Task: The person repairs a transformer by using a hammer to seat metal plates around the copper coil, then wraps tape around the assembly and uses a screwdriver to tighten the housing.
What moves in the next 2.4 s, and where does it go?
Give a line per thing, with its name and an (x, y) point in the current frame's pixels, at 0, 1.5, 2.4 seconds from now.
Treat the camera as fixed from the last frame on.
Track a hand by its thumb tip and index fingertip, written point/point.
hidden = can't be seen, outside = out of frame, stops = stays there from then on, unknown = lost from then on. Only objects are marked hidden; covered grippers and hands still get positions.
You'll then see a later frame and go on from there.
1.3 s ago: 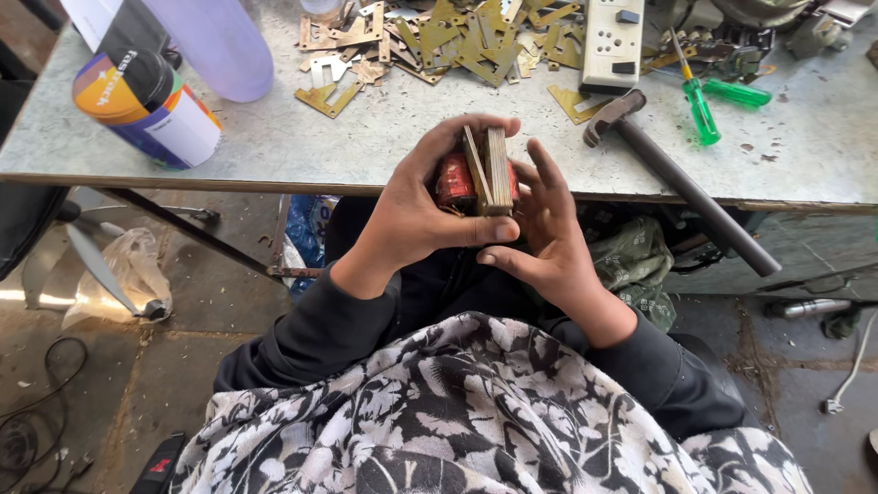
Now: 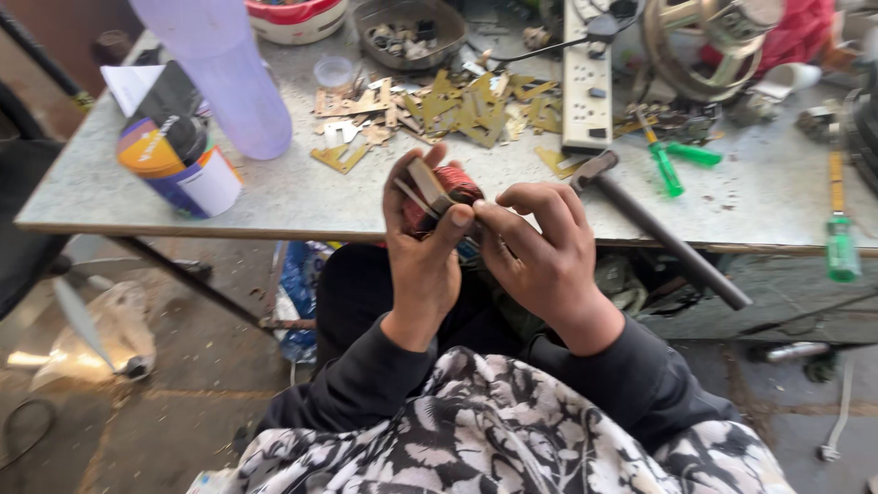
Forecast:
transformer with copper coil: (439, 196) (403, 194) (407, 191)
left hand: (461, 212)/(413, 155) (416, 194)/(378, 164) (415, 189)/(380, 163)
right hand: (493, 227)/(486, 208) (810, 109)/(830, 76) (832, 76)/(850, 48)

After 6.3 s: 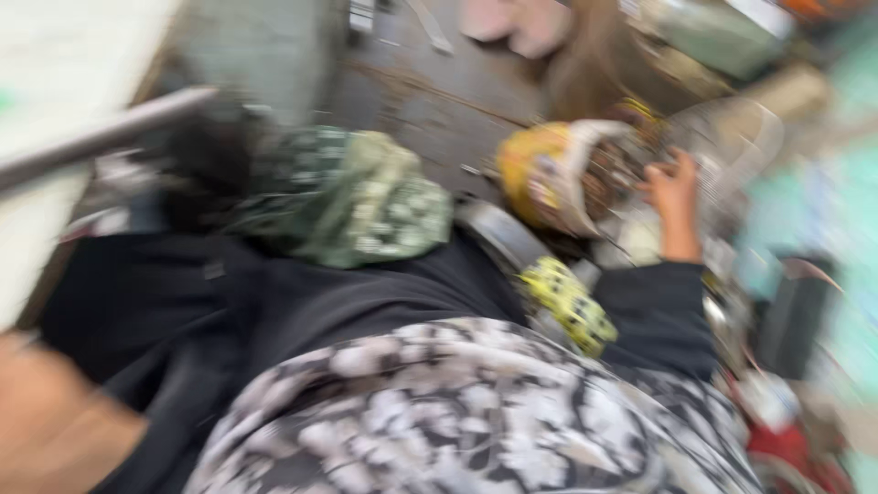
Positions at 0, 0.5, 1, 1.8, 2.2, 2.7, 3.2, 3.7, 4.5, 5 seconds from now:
right hand: (646, 167)/(669, 142) (336, 277)/(284, 197) outside (29, 452)/outside (5, 400)/outside outside (66, 491)/outside outside outside outside

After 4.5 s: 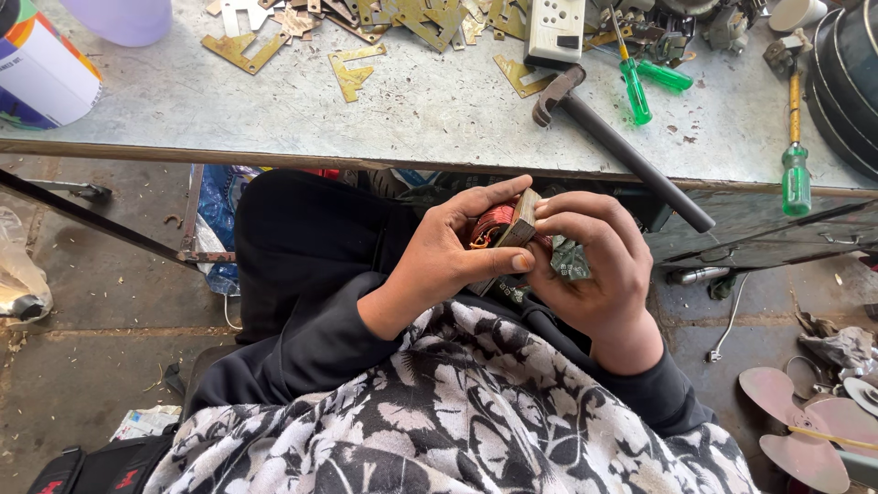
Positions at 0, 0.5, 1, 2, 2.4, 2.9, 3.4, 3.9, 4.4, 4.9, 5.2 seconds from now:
transformer with copper coil: (505, 231) (503, 230) (476, 186) (490, 207) (465, 184) (453, 181) (453, 189) (453, 192) (450, 183) (454, 190) (451, 201)
claw hammer with dark handle: (620, 148) (620, 148) (620, 139) outside (793, 239) (798, 277) (804, 322) (802, 256) (800, 181) (594, 200) (809, 339)
left hand: (524, 263)/(527, 183) (531, 264)/(518, 170) (470, 183)/(460, 148) (512, 246)/(510, 167) (492, 227)/(475, 113) (482, 222)/(447, 100) (480, 225)/(444, 108) (482, 230)/(441, 110) (478, 226)/(441, 85) (471, 227)/(446, 101) (468, 233)/(449, 115)
right hand: (528, 239)/(544, 218) (547, 223)/(546, 202) (627, 156)/(636, 133) (801, 312)/(807, 266) (755, 304)/(755, 254) (725, 287)/(735, 235) (673, 275)/(687, 222) (712, 268)/(700, 244) (644, 258)/(646, 216) (673, 258)/(678, 244) (722, 270)/(716, 247)

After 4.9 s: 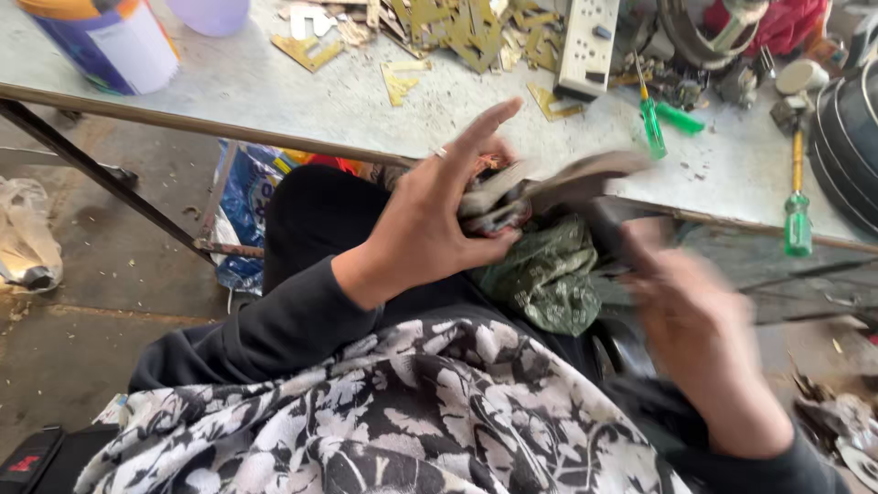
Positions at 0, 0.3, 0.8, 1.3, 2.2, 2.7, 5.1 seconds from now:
transformer with copper coil: (494, 196) (489, 207) (477, 203) (478, 212) (515, 267) (553, 263) (501, 154)
claw hammer with dark handle: (610, 226) (815, 372) (662, 187) (636, 173) (645, 185) stops
left hand: (502, 234)/(501, 114) (497, 241)/(501, 127) (498, 236)/(484, 111) (473, 184)/(487, 171) (512, 259)/(523, 235) (506, 282)/(542, 234) (490, 148)/(502, 144)
right hand: (682, 288)/(687, 275) (728, 302)/(723, 280) (660, 210)/(675, 164) (611, 180)/(618, 145) (518, 307)/(543, 221) (607, 313)/(582, 204) unknown

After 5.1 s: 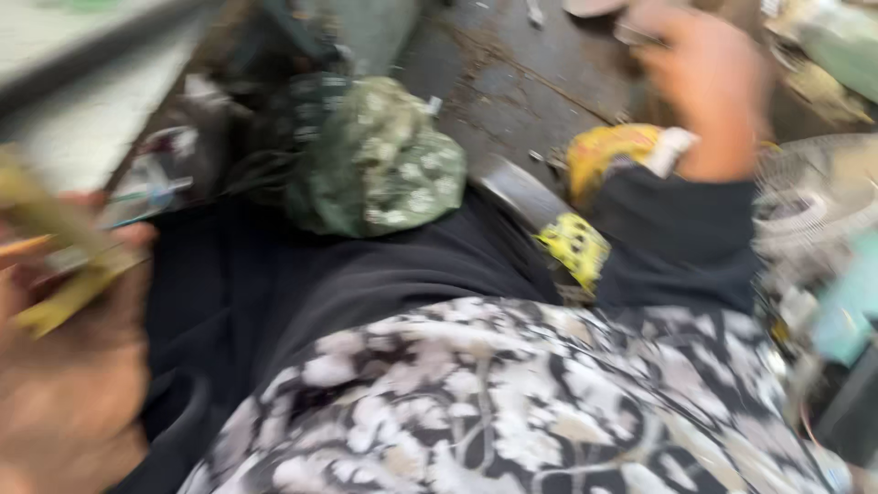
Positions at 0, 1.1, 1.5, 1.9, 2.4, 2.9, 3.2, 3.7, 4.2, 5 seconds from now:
transformer with copper coil: (62, 247) (376, 224) (269, 220) (232, 248) (169, 284) (143, 322) (133, 323) (121, 305) (144, 299) (171, 316)
brass-colored lamination plate: hidden hidden hidden hidden hidden hidden hidden (162, 295) (180, 314) (152, 317)
left hand: (20, 273)/(51, 229) (218, 220)/(351, 165) (109, 226)/(300, 162) (67, 285)/(209, 197) outside/(100, 211) outside/(25, 255) outside/(10, 249) (169, 371)/(62, 247) (227, 349)/(77, 251) (233, 365)/(112, 250)

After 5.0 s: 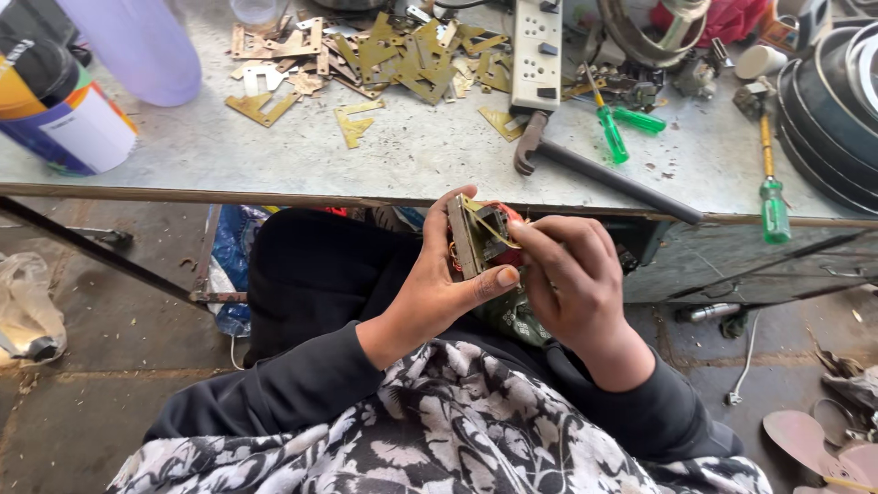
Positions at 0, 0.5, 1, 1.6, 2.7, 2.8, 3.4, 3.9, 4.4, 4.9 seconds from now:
transformer with copper coil: (480, 236) (484, 244) (470, 224) (497, 265) (469, 336) (467, 335) (467, 333) stops
brass-colored lamination plate: (491, 228) (489, 256) hidden hidden hidden hidden hidden hidden hidden hidden
left hand: (505, 279)/(471, 189) (515, 295)/(476, 197) (479, 249)/(457, 178) (492, 290)/(494, 197) (484, 366)/(470, 295) (484, 365)/(468, 296) (481, 363)/(468, 296) (484, 361)/(467, 296) (484, 362)/(467, 298) (476, 349)/(471, 305)
right hand: (531, 250)/(518, 227) (519, 267)/(517, 251) (542, 140)/(550, 102) (514, 232)/(503, 207) (476, 323)/(481, 307) (477, 322)/(481, 307) (475, 321)/(480, 309) (474, 321)/(478, 306) (473, 322)/(481, 310) (480, 324)/(488, 315)

